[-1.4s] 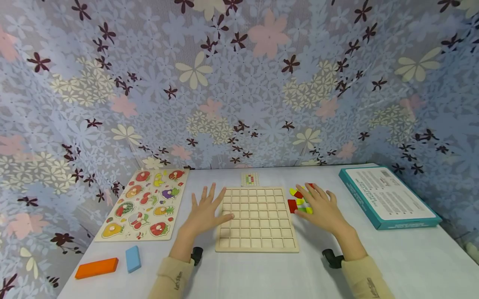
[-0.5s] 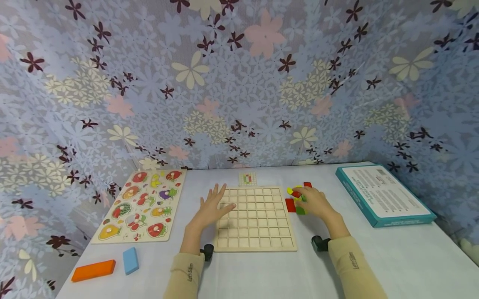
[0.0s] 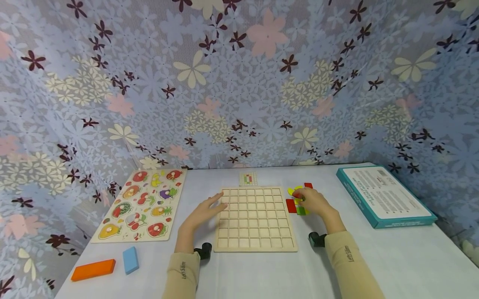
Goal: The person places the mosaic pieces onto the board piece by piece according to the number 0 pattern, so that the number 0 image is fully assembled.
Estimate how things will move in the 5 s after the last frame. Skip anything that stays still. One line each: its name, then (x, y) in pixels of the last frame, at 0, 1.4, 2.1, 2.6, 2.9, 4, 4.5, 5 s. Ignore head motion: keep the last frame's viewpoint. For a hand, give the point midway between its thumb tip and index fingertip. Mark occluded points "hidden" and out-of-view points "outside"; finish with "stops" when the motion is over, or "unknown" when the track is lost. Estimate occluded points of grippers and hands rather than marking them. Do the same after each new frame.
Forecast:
yellow mosaic piece: (298, 200) (297, 201) (297, 200) (293, 194) (288, 193) (264, 198) (254, 197) (246, 196)
right hand: (301, 199) (302, 201) (301, 200) (296, 193) (291, 192) (269, 192) (260, 192) (253, 193)

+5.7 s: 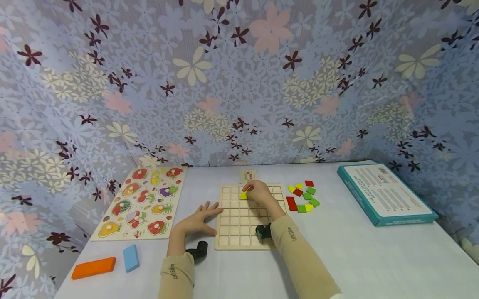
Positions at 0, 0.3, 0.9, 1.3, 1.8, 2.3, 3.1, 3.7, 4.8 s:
right hand: (250, 192) (250, 193) (250, 196) (250, 196) (254, 192) (264, 192) (280, 188) (291, 188) (295, 189)

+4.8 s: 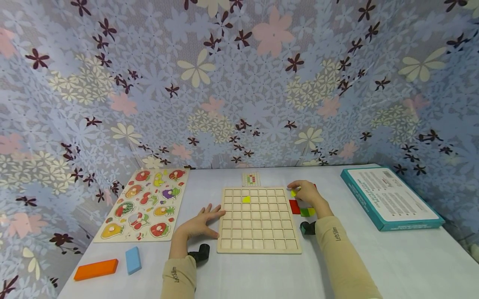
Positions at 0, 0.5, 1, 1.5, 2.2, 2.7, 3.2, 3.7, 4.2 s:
yellow mosaic piece: (294, 193) (295, 193) (294, 192) (290, 192) (277, 193) (270, 195) (265, 197) stops
right hand: (297, 192) (298, 194) (298, 191) (294, 188) (282, 190) (275, 191) (270, 192) (268, 194) (268, 196)

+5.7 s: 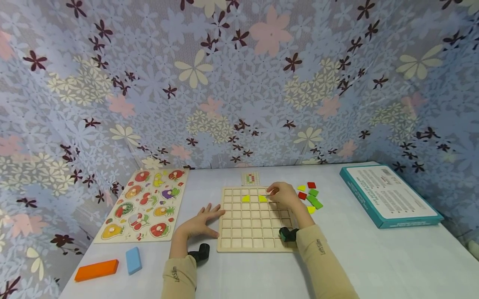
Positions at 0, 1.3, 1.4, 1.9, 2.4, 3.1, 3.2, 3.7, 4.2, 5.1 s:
red square mosaic piece: (293, 202) (293, 202) (293, 202) (293, 202) (295, 203) (290, 196) (288, 196) (282, 197) (272, 197) (260, 198)
right hand: (274, 194) (296, 199) (297, 200) (299, 202) (300, 200) (296, 194) (295, 194) (288, 194) (278, 194) (267, 193)

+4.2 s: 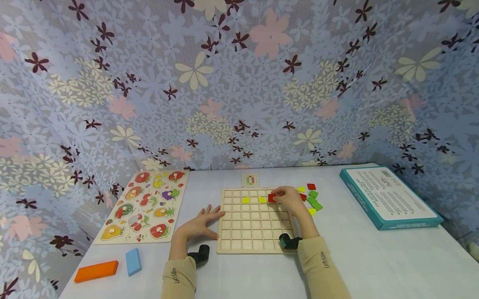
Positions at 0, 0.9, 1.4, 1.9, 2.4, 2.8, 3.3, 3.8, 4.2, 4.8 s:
red square mosaic piece: (272, 199) (260, 199) (256, 199) stops
right hand: (278, 195) (266, 194) (262, 195) (261, 196) (262, 197) (263, 197) (265, 196) (271, 194) (280, 195) (292, 197)

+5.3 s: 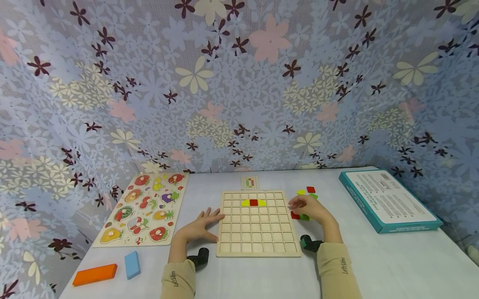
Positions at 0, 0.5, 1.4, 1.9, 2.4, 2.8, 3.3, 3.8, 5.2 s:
red square mosaic piece: (296, 215) (296, 215) (298, 212) (296, 205) (292, 200) (290, 199) (286, 200) (280, 200) (264, 209)
right hand: (296, 207) (298, 214) (300, 210) (299, 203) (299, 200) (296, 199) (292, 198) (287, 198) (273, 205)

